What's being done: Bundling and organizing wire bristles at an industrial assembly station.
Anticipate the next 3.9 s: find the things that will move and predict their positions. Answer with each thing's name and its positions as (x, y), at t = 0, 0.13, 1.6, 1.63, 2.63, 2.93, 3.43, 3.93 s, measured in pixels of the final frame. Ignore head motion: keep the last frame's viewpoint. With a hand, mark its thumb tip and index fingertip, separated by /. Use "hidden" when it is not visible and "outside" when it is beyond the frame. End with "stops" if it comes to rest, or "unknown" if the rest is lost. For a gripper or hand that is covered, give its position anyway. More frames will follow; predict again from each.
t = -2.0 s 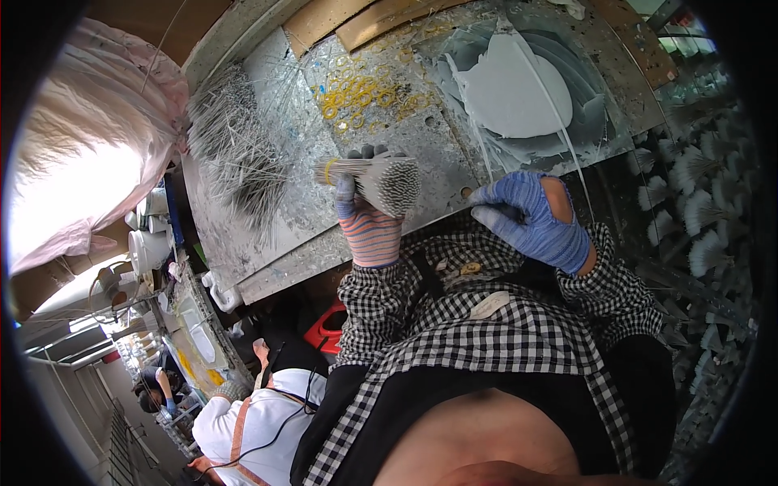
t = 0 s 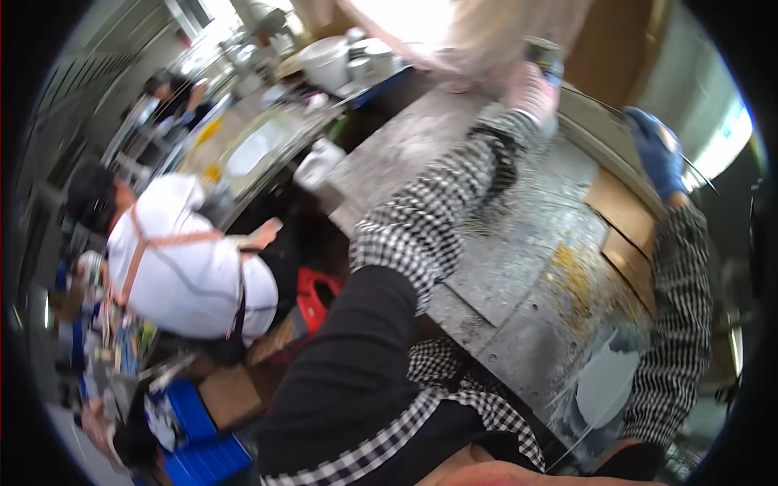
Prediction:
banded bundle of gray wire bristles: (543, 75) (546, 82) (680, 178) (685, 185) (722, 255) (722, 255) (722, 255) hidden
banded bundle of gray wire bristles: hidden hidden (741, 275) (739, 274) (742, 295) (733, 291) hidden hidden
left hand: (550, 69)/(532, 71) (533, 52)/(544, 55) (686, 186)/(688, 153) (692, 191)/(694, 158) (631, 337)/(652, 319) (489, 291)/(510, 273) (488, 199)/(503, 176) (453, 222)/(478, 189)
right hand: (631, 122)/(627, 112) (636, 129)/(637, 120) (734, 260)/(748, 264) (734, 260)/(749, 266) (727, 283)/(740, 281) (574, 257)/(581, 242) (525, 187)/(513, 173) (547, 201)/(538, 188)

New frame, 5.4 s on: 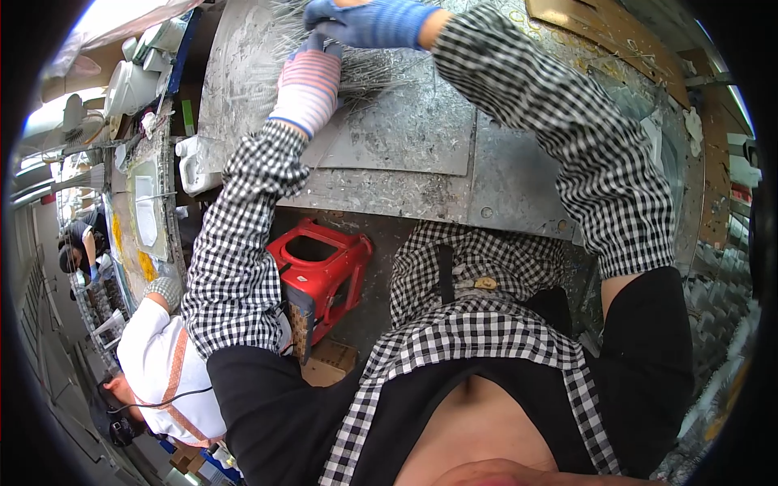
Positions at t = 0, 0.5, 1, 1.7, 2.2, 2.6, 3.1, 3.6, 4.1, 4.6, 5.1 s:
loose bunch of gray wire bristles: (340, 83) (353, 117) (357, 140) (371, 163) (368, 164) (376, 177) (374, 180) (341, 173) (339, 184) (456, 255) (487, 278)
left hand: (329, 95)/(332, 45) (370, 134)/(336, 75) (375, 151)/(349, 102) (381, 161)/(369, 126) (384, 176)/(368, 122) (382, 188)/(368, 144) (371, 166)/(369, 154) (345, 187)/(333, 150) (369, 208)/(361, 165) (475, 296)/(488, 235) (504, 284)/(510, 238)
right hand: (325, 31)/(314, 24) (331, 77)/(318, 68) (322, 52)/(312, 47) (325, 66)/(317, 64) (338, 122)/(327, 121) (329, 66)/(332, 66) (295, 131)/(292, 127) (444, 100)/(434, 90) (392, 97)/(371, 51) (428, 257)/(444, 186) (470, 220)/(455, 203)

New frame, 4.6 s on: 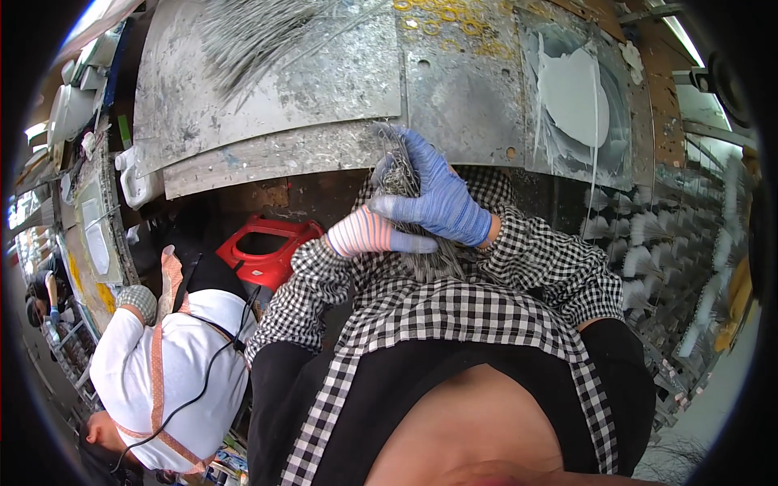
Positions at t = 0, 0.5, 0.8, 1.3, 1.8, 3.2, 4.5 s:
loose bunch of gray wire bristles: (407, 200) (446, 219) (460, 178) (462, 136) (463, 90) (449, 169) (448, 180)
left hand: (438, 242)/(439, 179) (467, 223)/(463, 179) (487, 193)/(487, 149) (506, 111)/(498, 79) (506, 89)/(491, 58) (458, 210)/(454, 195) (451, 226)/(449, 215)
right hand: (376, 203)/(382, 131) (415, 153)/(397, 144) (510, 124)/(445, 96) (422, 104)/(394, 42) (449, 132)/(441, 7) (445, 228)/(436, 205) (450, 207)/(446, 209)

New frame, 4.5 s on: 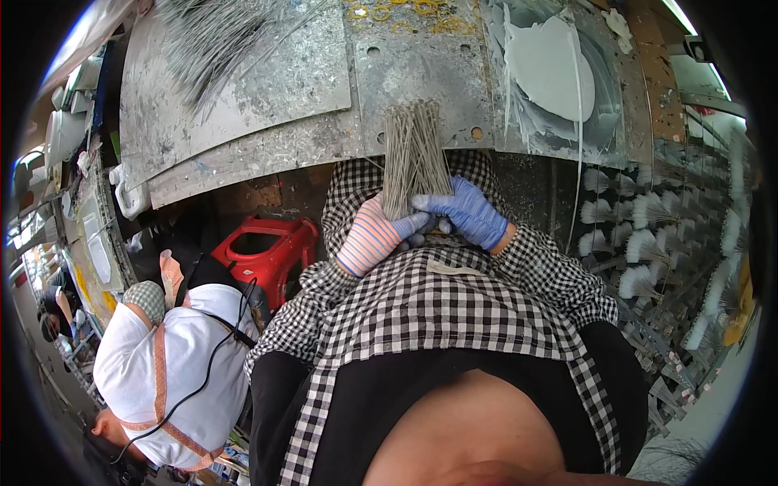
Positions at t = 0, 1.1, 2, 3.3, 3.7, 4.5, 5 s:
loose bunch of gray wire bristles: (415, 168) (411, 144) (412, 160) (444, 158) (429, 78) (412, 76) (401, 75)
left hand: (421, 216)/(419, 204) (388, 207)/(384, 208) (429, 190)/(442, 189) (481, 206)/(482, 112) (467, 103)/(454, 47) (447, 116)/(437, 69) (452, 95)/(416, 35)
right hand: (415, 196)/(416, 198) (446, 164)/(453, 139) (397, 229)/(403, 173) (422, 228)/(395, 181) (457, 84)/(431, 38) (323, 175)/(274, 94) (404, 131)/(396, 41)

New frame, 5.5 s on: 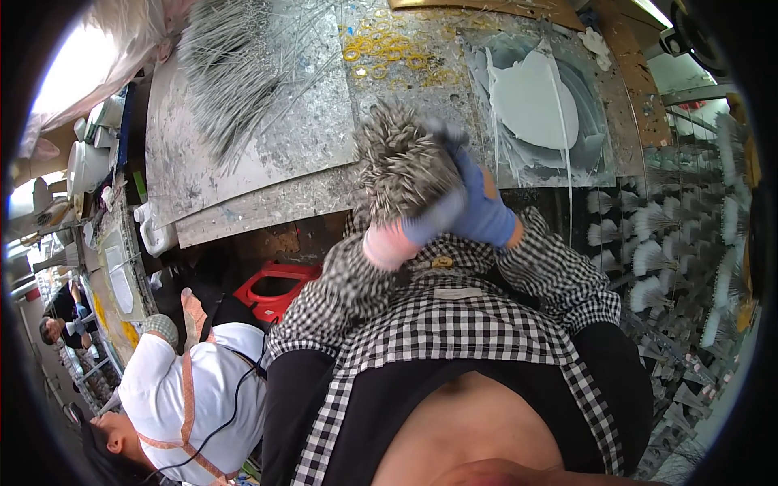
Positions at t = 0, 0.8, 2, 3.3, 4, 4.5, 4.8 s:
loose bunch of gray wire bristles: (405, 168) (490, 260) (434, 193) (415, 224) (430, 134) (410, 132) (397, 131)
left hand: (436, 184)/(422, 131) (356, 243)/(348, 224) (438, 232)/(437, 212) (428, 233)/(437, 173) (456, 145)/(444, 109) (445, 155)/(435, 127) (443, 135)/(420, 104)
right hand: (419, 201)/(431, 145) (454, 231)/(431, 235) (431, 251)/(430, 238) (427, 288)/(415, 265) (418, 118)/(373, 19) (345, 210)/(301, 138) (413, 181)/(397, 94)

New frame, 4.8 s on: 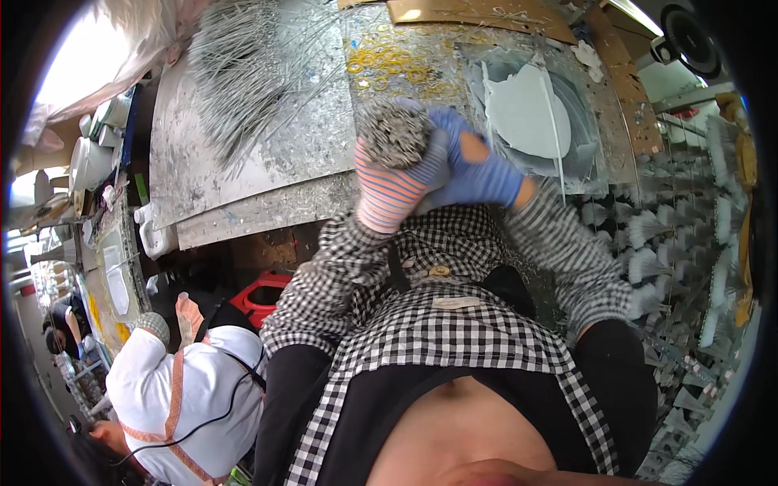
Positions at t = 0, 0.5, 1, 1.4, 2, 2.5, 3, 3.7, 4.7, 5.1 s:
loose bunch of gray wire bristles: (396, 139) (396, 168) (450, 236) (505, 287) (424, 218) (441, 212) (432, 215) (466, 187) (445, 223) (448, 195)
left hand: (440, 143)/(419, 113) (440, 178)/(431, 148) (324, 267)/(292, 217) (350, 250)/(343, 228) (433, 259)/(437, 233) (443, 240)/(440, 217) (414, 208)/(418, 185) (374, 214)/(390, 206) (458, 282)/(469, 152) (477, 197)/(473, 111)
right hand: (411, 187)/(398, 104) (406, 199)/(418, 138) (451, 259)/(431, 231) (433, 256)/(437, 239) (434, 265)/(423, 266) (429, 258)/(427, 245) (434, 281)/(425, 265) (447, 239)/(443, 229) (427, 273)/(405, 235) (451, 192)/(431, 139)

